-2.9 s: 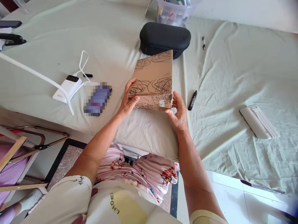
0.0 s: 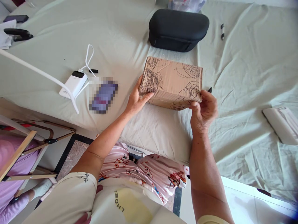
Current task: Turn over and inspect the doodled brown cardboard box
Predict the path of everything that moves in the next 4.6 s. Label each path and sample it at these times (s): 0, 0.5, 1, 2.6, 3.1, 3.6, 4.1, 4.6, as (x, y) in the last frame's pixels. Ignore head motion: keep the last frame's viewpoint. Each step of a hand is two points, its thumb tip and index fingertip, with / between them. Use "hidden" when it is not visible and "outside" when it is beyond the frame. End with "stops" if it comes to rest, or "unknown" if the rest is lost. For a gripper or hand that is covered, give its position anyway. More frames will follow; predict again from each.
doodled brown cardboard box: (171, 83) (169, 81) (171, 77) (194, 66) (188, 65) (174, 69) (168, 79) (166, 78)
left hand: (153, 92)/(146, 74) (146, 86)/(144, 75) (140, 85)/(141, 78) (144, 87)/(137, 76) (148, 92)/(151, 76) (155, 106)/(147, 73) (150, 90)/(147, 74) (169, 110)/(161, 87)
right hand: (191, 104)/(200, 91) (184, 106)/(196, 90) (186, 110)/(194, 91) (178, 108)/(183, 99) (187, 106)/(196, 90) (187, 111)/(197, 91) (171, 114)/(174, 97) (160, 115)/(165, 98)

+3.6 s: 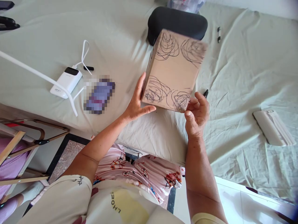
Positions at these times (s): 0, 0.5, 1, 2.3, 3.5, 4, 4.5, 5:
doodled brown cardboard box: (174, 70) (167, 80) (166, 79) (171, 81) (177, 83) (175, 78) (178, 72) (167, 82)
left hand: (154, 107)/(146, 73) (149, 91)/(146, 74) (167, 112)/(160, 88) (147, 95)/(145, 75) (145, 96)/(142, 79) (141, 97)/(138, 95) (145, 92)/(141, 87) (149, 95)/(143, 75)
right hand: (185, 114)/(195, 93) (169, 115)/(173, 98) (158, 117)/(164, 100) (179, 106)/(183, 102) (203, 105)/(206, 101) (175, 107)/(181, 106) (189, 104)/(192, 104) (182, 110)/(183, 102)

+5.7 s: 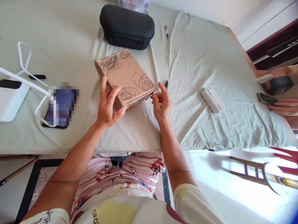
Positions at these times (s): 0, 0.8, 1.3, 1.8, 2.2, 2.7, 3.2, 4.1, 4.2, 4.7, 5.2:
doodled brown cardboard box: (124, 79) (142, 74) (133, 72) (134, 74) (145, 80) (140, 82) (138, 82) (134, 79) (134, 78) (124, 73) (130, 76)
left hand: (130, 110)/(125, 87) (122, 102)/(119, 83) (117, 95)/(101, 77) (131, 104)/(104, 76) (134, 108)/(116, 83) (128, 107)/(110, 76) (123, 102)/(108, 76) (121, 99)/(111, 80) (122, 99)/(114, 82) (131, 106)/(126, 86) (123, 101)/(126, 92)
right hand: (152, 97)/(155, 84) (172, 93)/(166, 84) (137, 109)/(132, 103) (130, 118)/(126, 108) (137, 113)/(140, 99) (161, 94)/(178, 77) (160, 93)/(166, 80) (160, 94)/(159, 97) (160, 94)/(163, 90) (135, 117)/(132, 102) (162, 93)/(162, 85)

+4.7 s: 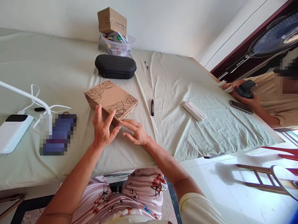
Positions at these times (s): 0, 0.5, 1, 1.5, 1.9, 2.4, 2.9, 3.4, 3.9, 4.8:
doodled brown cardboard box: (111, 101) (116, 102) (113, 102) (114, 101) (120, 100) (122, 104) (116, 103) (113, 104) (113, 106) (116, 102)
left hand: (120, 125)/(114, 110) (112, 122)/(114, 114) (101, 116)/(96, 105) (120, 124)/(113, 110) (116, 123)/(119, 115) (109, 119)/(111, 113) (103, 116)/(98, 107) (105, 116)/(87, 103) (112, 120)/(100, 106) (119, 122)/(112, 110)
right hand: (123, 134)/(119, 122) (144, 111)/(143, 105) (127, 129)/(122, 123) (122, 133)/(117, 123) (122, 135)/(119, 118) (136, 117)/(140, 102) (134, 119)/(135, 110) (131, 120)/(133, 113) (125, 132)/(127, 127) (122, 132)/(118, 118)

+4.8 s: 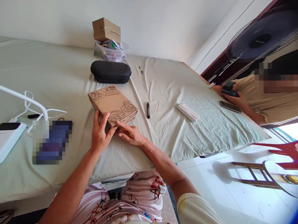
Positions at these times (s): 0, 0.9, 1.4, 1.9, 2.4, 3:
doodled brown cardboard box: (112, 106) (110, 105) (117, 103) (121, 104) (119, 106) (116, 107)
left hand: (116, 126)/(108, 114) (104, 122)/(97, 110) (107, 122)/(102, 112) (106, 122)/(103, 112) (105, 121)/(105, 116) (101, 121)/(101, 124)
right hand: (119, 136)/(115, 122) (129, 121)/(130, 111) (129, 120)/(138, 105) (121, 129)/(128, 112) (122, 135)/(133, 107) (127, 122)/(133, 107)

